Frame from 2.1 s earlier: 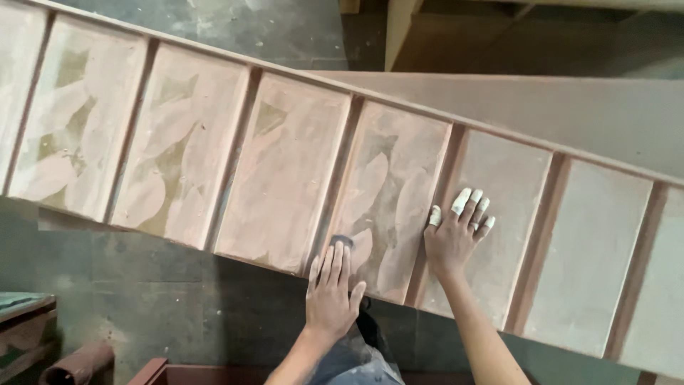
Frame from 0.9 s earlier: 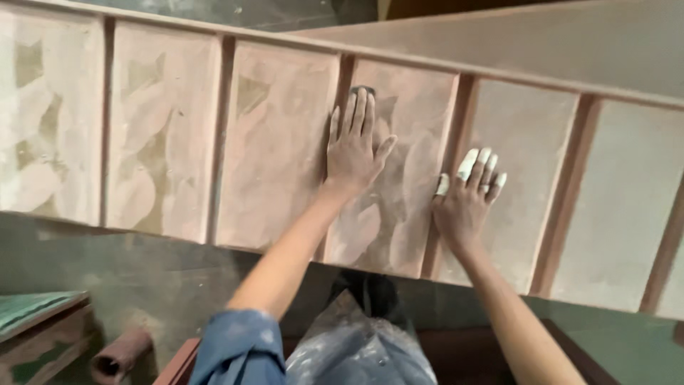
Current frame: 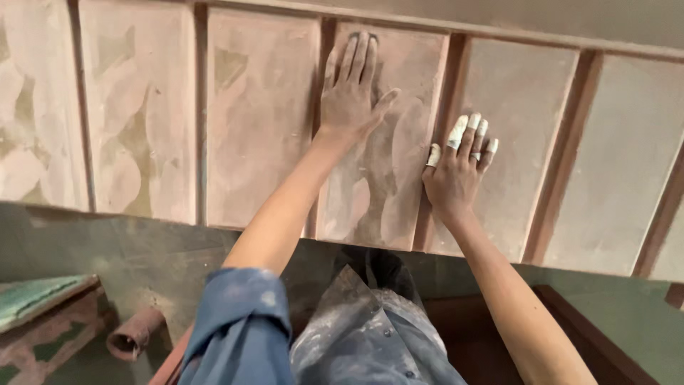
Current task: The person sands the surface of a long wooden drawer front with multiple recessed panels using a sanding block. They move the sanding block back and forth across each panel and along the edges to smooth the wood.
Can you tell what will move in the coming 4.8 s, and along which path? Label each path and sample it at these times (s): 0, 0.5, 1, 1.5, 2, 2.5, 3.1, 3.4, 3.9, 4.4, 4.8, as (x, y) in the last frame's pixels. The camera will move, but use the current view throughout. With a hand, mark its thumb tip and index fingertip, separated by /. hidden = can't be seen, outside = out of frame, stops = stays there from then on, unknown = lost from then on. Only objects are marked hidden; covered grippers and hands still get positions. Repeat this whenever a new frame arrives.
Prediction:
small dark gray sanding pad: (363, 41) (349, 68) hidden hidden hidden hidden hidden hidden hidden hidden hidden
left hand: (380, 104)/(363, 54) (387, 118)/(357, 71) (394, 174)/(377, 132) (408, 188)/(386, 140) (424, 205)/(406, 164) (438, 174)/(430, 138) (433, 208)/(423, 174) (443, 135)/(422, 102) (452, 139)/(429, 105) (443, 190)/(415, 152) (441, 141)/(418, 109)
right hand: (435, 149)/(463, 123) (433, 149)/(461, 122) (436, 150)/(460, 122) (451, 148)/(466, 117) (462, 155)/(466, 126) (471, 140)/(485, 111) (474, 144)/(488, 116) stops

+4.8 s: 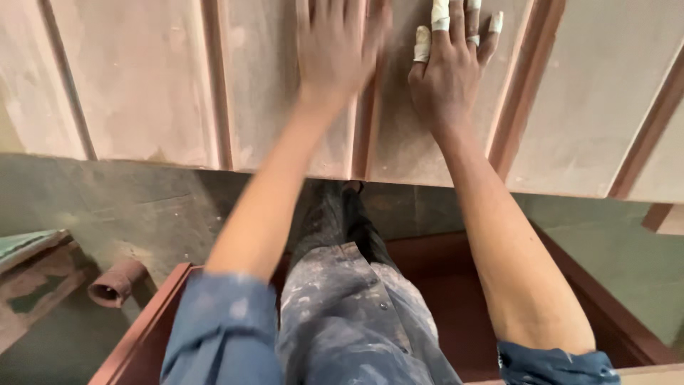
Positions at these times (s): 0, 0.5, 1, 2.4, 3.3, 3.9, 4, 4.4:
small dark gray sanding pad: hidden hidden hidden hidden (223, 5) (255, 104) (255, 104) (253, 74)
left hand: (385, 27)/outside (385, 2)/outside (264, 43)/(234, 13) (291, 92)/(233, 51) (288, 41)/outside (172, 42)/outside stops
right hand: (426, 38)/outside (429, 45)/outside (419, 31)/outside (427, 25)/outside (424, 27)/outside (432, 25)/outside (385, 62)/(391, 27) (241, 120)/(247, 78)

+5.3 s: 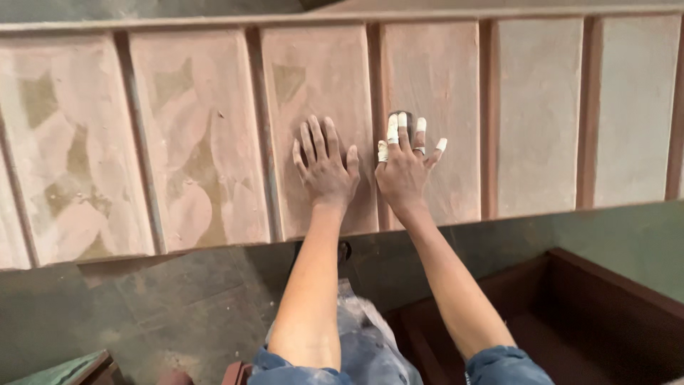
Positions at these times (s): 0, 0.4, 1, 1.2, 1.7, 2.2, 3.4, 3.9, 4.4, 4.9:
small dark gray sanding pad: (402, 121) (410, 112) (432, 202) (472, 194) (430, 208) (414, 183) (428, 200) (490, 195) (484, 199) (469, 198)
left hand: (352, 147)/(325, 116) (355, 148)/(327, 119) (370, 157)/(334, 128) (374, 159)/(338, 129) (374, 156)/(338, 127) (374, 155)/(337, 127) (376, 152)/(341, 124) (377, 152)/(341, 123) (376, 155)/(340, 125) (393, 173)/(379, 136)
right hand: (386, 151)/(397, 125) (383, 142)/(400, 115) (420, 232)/(435, 206) (458, 228)/(471, 196) (419, 246)/(427, 208) (410, 220)/(410, 186) (422, 237)/(426, 205) (471, 222)/(479, 194) (459, 227)/(481, 200) (458, 234)/(474, 201)

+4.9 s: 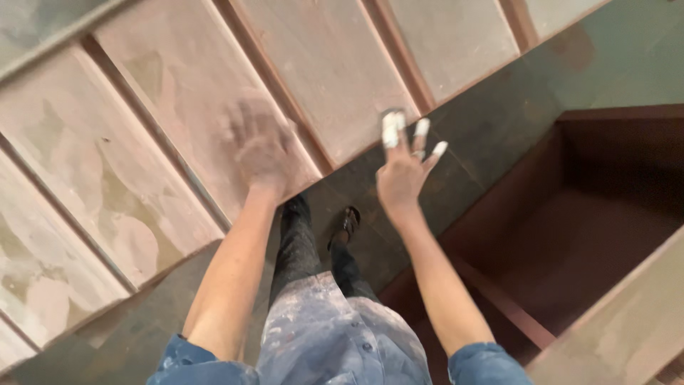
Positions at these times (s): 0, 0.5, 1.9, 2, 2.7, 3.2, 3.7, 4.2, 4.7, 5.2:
small dark gray sanding pad: (393, 117) (398, 117) (384, 107) (383, 101) (376, 98) (380, 104) (371, 120) (379, 106) (387, 112) (384, 124)
left hand: (293, 125)/(260, 94) (368, 112)/(356, 76) (354, 104)/(344, 68) (341, 105)/(331, 71) (341, 102)/(325, 72) (342, 110)/(325, 76) (344, 111)/(328, 78) (346, 107)/(330, 74) (353, 116)/(338, 83) (357, 111)/(342, 78)
right hand: (397, 159)/(395, 117) (390, 152)/(392, 118) (374, 144)/(376, 107) (371, 138)/(374, 102) (368, 130)/(371, 101) (371, 136)/(375, 102) (366, 151)/(367, 119) (378, 141)/(376, 110) (381, 145)/(382, 110) (377, 164)/(380, 125)

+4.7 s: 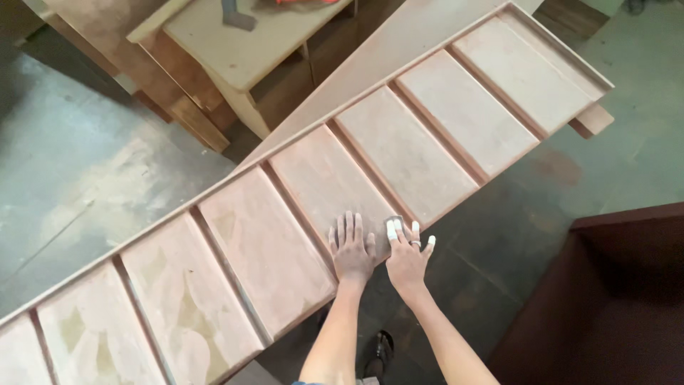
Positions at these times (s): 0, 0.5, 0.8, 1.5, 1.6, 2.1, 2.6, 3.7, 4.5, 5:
small dark gray sanding pad: (395, 224) (395, 233) (402, 225) (404, 230) (401, 234) (410, 216) (400, 225) (429, 248) (383, 252) (410, 212)
right hand: (397, 249)/(391, 223) (397, 266)/(392, 234) (402, 257)/(399, 223) (402, 263)/(401, 228) (403, 267)/(399, 232) (409, 247)/(409, 216) (406, 256)/(397, 228) (425, 284)/(431, 256) (384, 282)/(377, 255) (406, 241)/(404, 221)

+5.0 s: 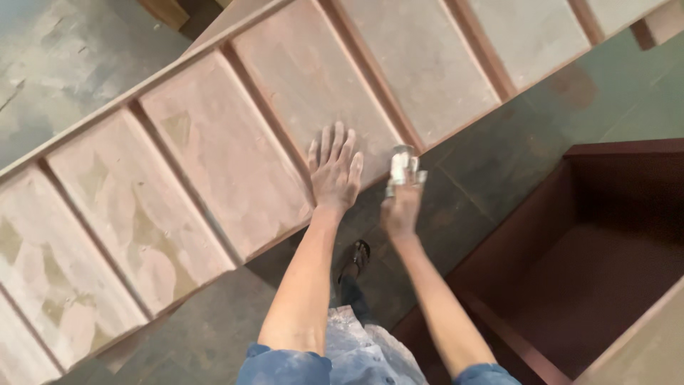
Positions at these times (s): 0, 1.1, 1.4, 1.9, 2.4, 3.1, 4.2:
small dark gray sanding pad: (403, 154) (505, 106) (447, 145) (449, 138) (447, 134) (426, 143) (350, 148)
left hand: (359, 158)/(352, 134) (319, 165)/(309, 137) (320, 166)/(309, 138) (321, 166)/(310, 137) (321, 165)/(310, 137) (318, 165)/(308, 138) (303, 165)/(288, 139)
right hand: (392, 186)/(394, 163) (494, 140)/(506, 114) (448, 173)/(451, 151) (440, 165)/(441, 143) (447, 159)/(449, 136) (418, 181)/(421, 155) (332, 190)/(347, 152)

